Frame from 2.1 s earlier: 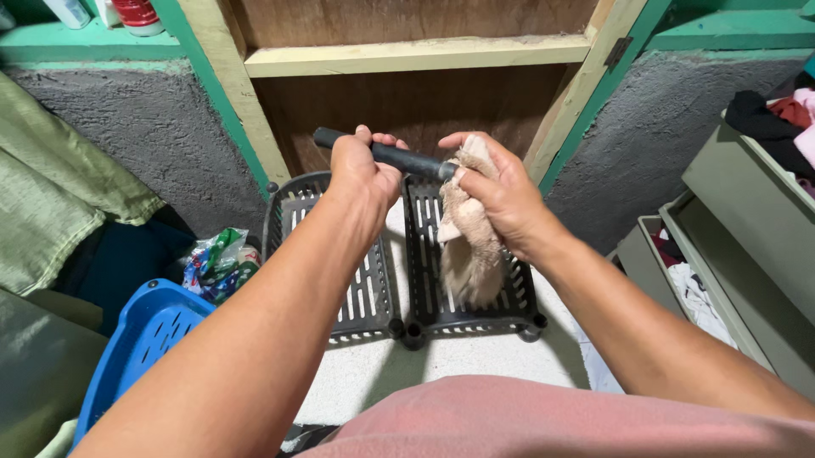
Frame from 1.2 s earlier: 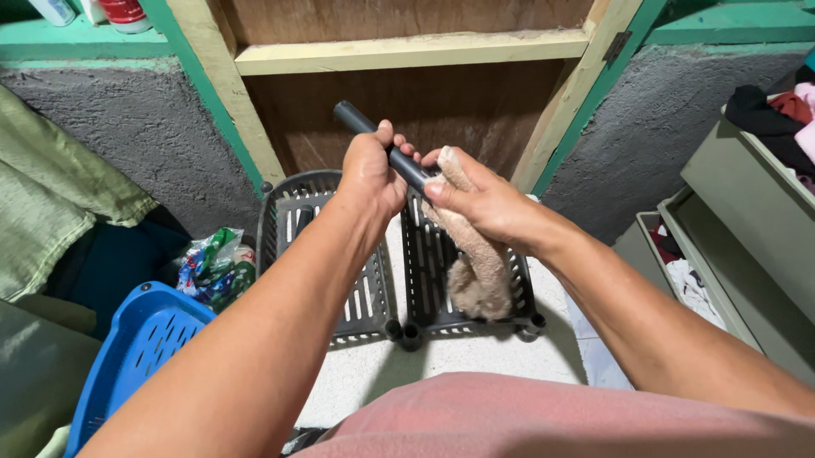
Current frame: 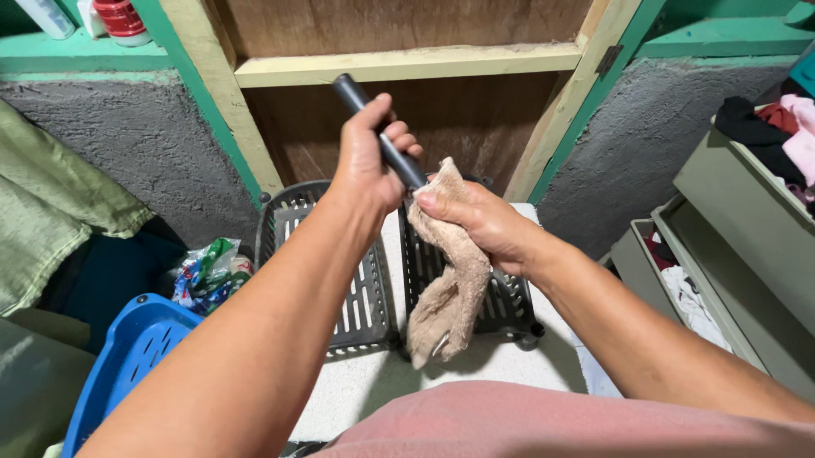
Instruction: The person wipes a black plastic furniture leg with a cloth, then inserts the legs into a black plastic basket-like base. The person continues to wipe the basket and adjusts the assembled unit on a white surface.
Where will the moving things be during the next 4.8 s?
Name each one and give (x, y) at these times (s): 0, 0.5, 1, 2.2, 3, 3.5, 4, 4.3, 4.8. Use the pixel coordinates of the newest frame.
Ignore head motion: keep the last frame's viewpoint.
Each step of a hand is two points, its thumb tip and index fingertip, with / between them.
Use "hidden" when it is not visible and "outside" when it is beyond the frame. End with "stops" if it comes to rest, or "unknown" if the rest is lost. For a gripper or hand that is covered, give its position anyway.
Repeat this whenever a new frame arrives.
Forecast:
black plastic tube leg: (382, 137) (382, 110) (409, 133) (467, 199) (467, 170) (468, 170) (488, 154) (484, 151) (493, 157)
beige cloth: (456, 265) (460, 246) (461, 240) (492, 206) (471, 225) (492, 188) (495, 208) (480, 214) (500, 197)
left hand: (385, 90)/(385, 116) (378, 51)/(395, 94) (378, 78)/(401, 98) (477, 168)/(490, 176) (465, 145)/(479, 173) (465, 141)/(478, 180) (471, 152)/(482, 195) (468, 138)/(480, 184) (495, 163)/(474, 183)
right hand: (423, 196)/(419, 204) (421, 174)/(415, 173) (450, 149)/(432, 149) (461, 154)/(478, 119) (472, 128)/(455, 147) (490, 118)/(459, 143) (528, 108)/(490, 129) (484, 113)/(469, 140) (504, 109)/(498, 112)

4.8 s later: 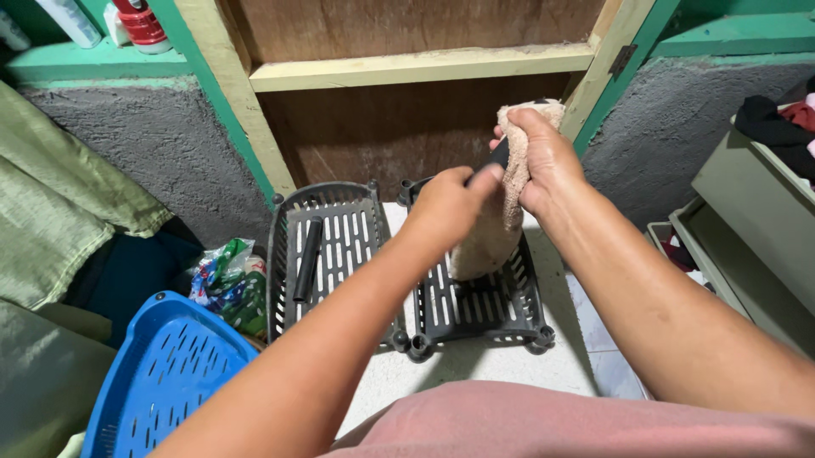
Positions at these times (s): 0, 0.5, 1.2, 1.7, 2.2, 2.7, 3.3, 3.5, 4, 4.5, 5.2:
black plastic tube leg: (499, 158) (513, 146) (506, 150) (483, 135) (493, 146) (497, 168) (508, 163) (517, 157) (523, 162) (486, 150) (496, 141)
beige cloth: (507, 197) (530, 140) (508, 207) (492, 217) (492, 242) (509, 191) (532, 176) (539, 173) (538, 201) (490, 206) (477, 217)
left hand: (502, 163)/(481, 183) (518, 160)/(493, 195) (525, 186)/(506, 199) (482, 131)/(494, 181) (482, 135)/(492, 178) (492, 147)/(502, 189) (495, 153)/(502, 195) (506, 153)/(515, 179) (506, 165)/(503, 205) (469, 132)/(491, 180) (459, 137)/(465, 161)
right hand: (511, 110)/(506, 113) (528, 84)/(517, 94) (521, 83)/(502, 107) (494, 102)/(471, 136) (532, 97)/(491, 129) (536, 87)/(510, 113) (542, 76)/(537, 89) (564, 67)/(551, 86) (569, 77)/(555, 100) (490, 102)/(473, 128) (503, 105)/(484, 136)

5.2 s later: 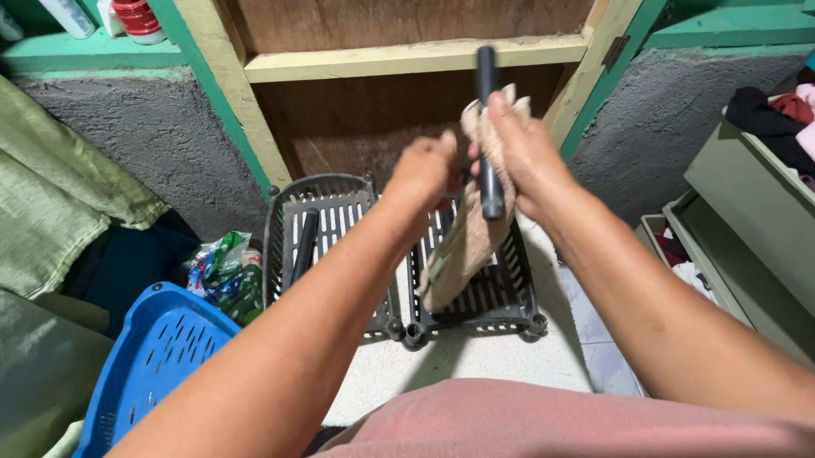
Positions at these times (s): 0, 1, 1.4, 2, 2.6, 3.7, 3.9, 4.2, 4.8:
black plastic tube leg: (489, 134) (416, 143) (427, 139) (421, 126) (429, 154) (469, 177) (459, 186) (473, 175) (466, 176)
beige cloth: (471, 210) (480, 262) (481, 270) (484, 263) (488, 229) (485, 216) (463, 235) (502, 204) (504, 212)
left hand: (453, 130)/(459, 155) (413, 113)/(409, 120) (426, 112)/(425, 114) (447, 114)/(441, 125) (419, 111)/(439, 140) (460, 149)/(482, 177) (458, 150)/(477, 175) (466, 156)/(481, 183) (461, 160)/(471, 187)
right hand: (495, 97)/(477, 129) (447, 218)/(459, 211) (448, 217)/(454, 215) (443, 215)/(453, 215) (510, 119)/(476, 151) (495, 122)/(497, 108) (468, 158)/(481, 125) (493, 113)/(498, 131) (504, 116)/(504, 131)

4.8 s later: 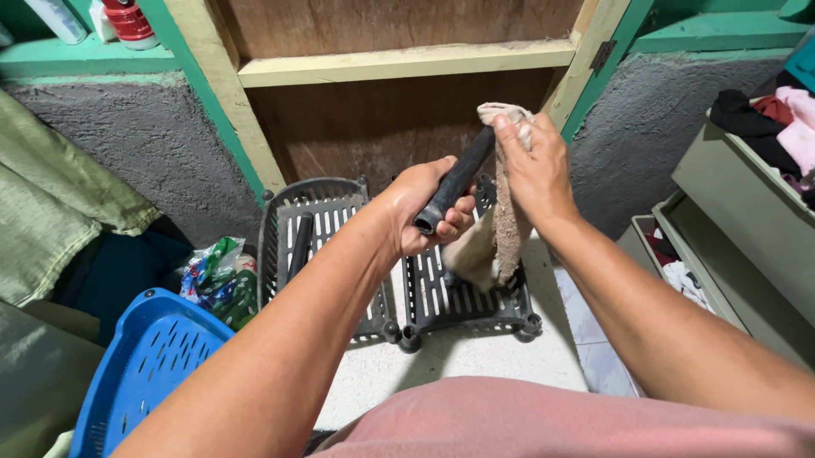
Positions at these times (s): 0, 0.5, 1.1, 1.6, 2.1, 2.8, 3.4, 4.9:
black plastic tube leg: (461, 174) (429, 155) (401, 144) (410, 126) (382, 143) (380, 116) (384, 117) (363, 120)
beige cloth: (499, 210) (464, 243) (488, 219) (485, 226) (468, 220) (452, 232) (463, 221) (451, 242)
left hand: (456, 159)/(466, 186) (419, 134)/(438, 159) (415, 128)/(418, 145) (439, 124)/(441, 139) (368, 95)/(379, 128) (380, 68)/(383, 100) (382, 71)/(391, 101) (349, 75)/(362, 99)
right hand: (498, 115)/(498, 129) (454, 164)/(438, 151) (511, 135)/(472, 138) (498, 138)/(489, 147) (475, 139)/(471, 152) (486, 130)/(481, 148) (487, 126)/(485, 146) (453, 135)/(452, 142)

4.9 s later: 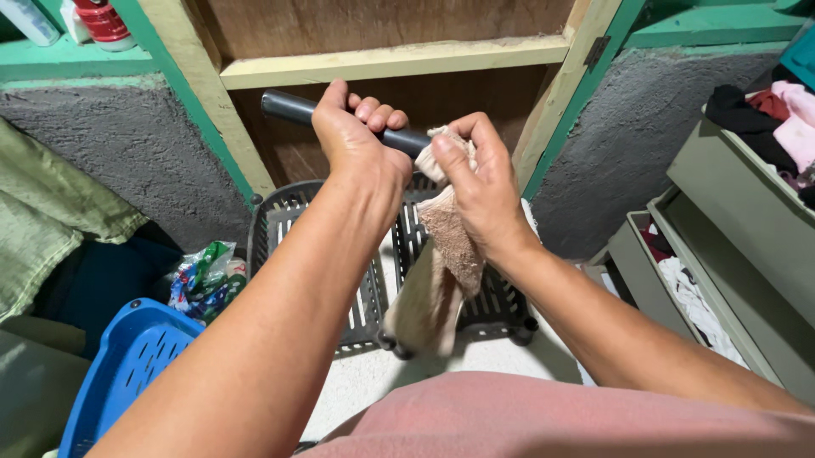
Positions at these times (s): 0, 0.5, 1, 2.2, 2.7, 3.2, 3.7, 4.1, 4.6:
black plastic tube leg: (350, 125) (352, 113) (354, 142) (386, 116) (387, 113) (457, 170) (461, 171) (475, 176) (484, 184)
beige cloth: (442, 248) (441, 251) (445, 239) (471, 222) (461, 232) (484, 203) (486, 206) (505, 193) (511, 201)
left hand: (335, 80)/(349, 104) (335, 60)/(348, 89) (319, 101)/(337, 121) (413, 98)/(412, 115) (386, 89)/(403, 113) (447, 141)/(459, 186) (455, 142)/(465, 192) (473, 141)/(482, 189) (491, 149)/(492, 202)
right hand: (441, 140)/(441, 147) (441, 135)/(439, 147) (465, 130)/(457, 136) (482, 129)/(479, 143) (450, 151)/(454, 158) (487, 97)/(488, 93) (498, 88)/(507, 96) (517, 69)/(507, 98) (508, 87)/(508, 105)

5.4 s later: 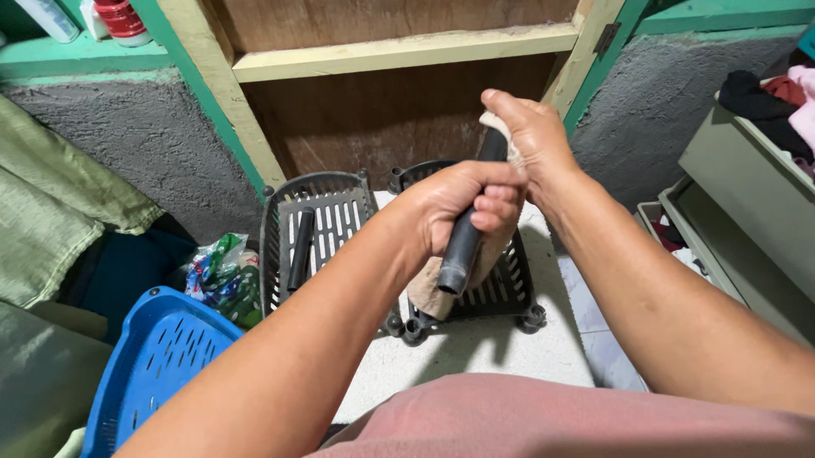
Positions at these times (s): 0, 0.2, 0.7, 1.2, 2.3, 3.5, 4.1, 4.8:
black plastic tube leg: (474, 207) (465, 212) (474, 210) (489, 203) (457, 184) (442, 228) stops
beige cloth: (490, 242) (502, 221) (499, 232) (513, 219) (486, 195) (480, 266) (465, 267) (442, 267)
left hand: (530, 171)/(500, 181) (491, 198)/(487, 197) (513, 202)/(502, 203) (526, 174)/(512, 190) (459, 126)/(475, 184) (431, 243)/(408, 206) (432, 240)/(422, 211) (316, 278)/(292, 264)
right hand: (493, 90)/(493, 112) (487, 106)/(497, 134) (497, 105)/(498, 122) (509, 93)/(509, 113) (496, 95)/(476, 99) (486, 210)/(481, 208) (455, 237)/(465, 208) (462, 275)/(453, 255)

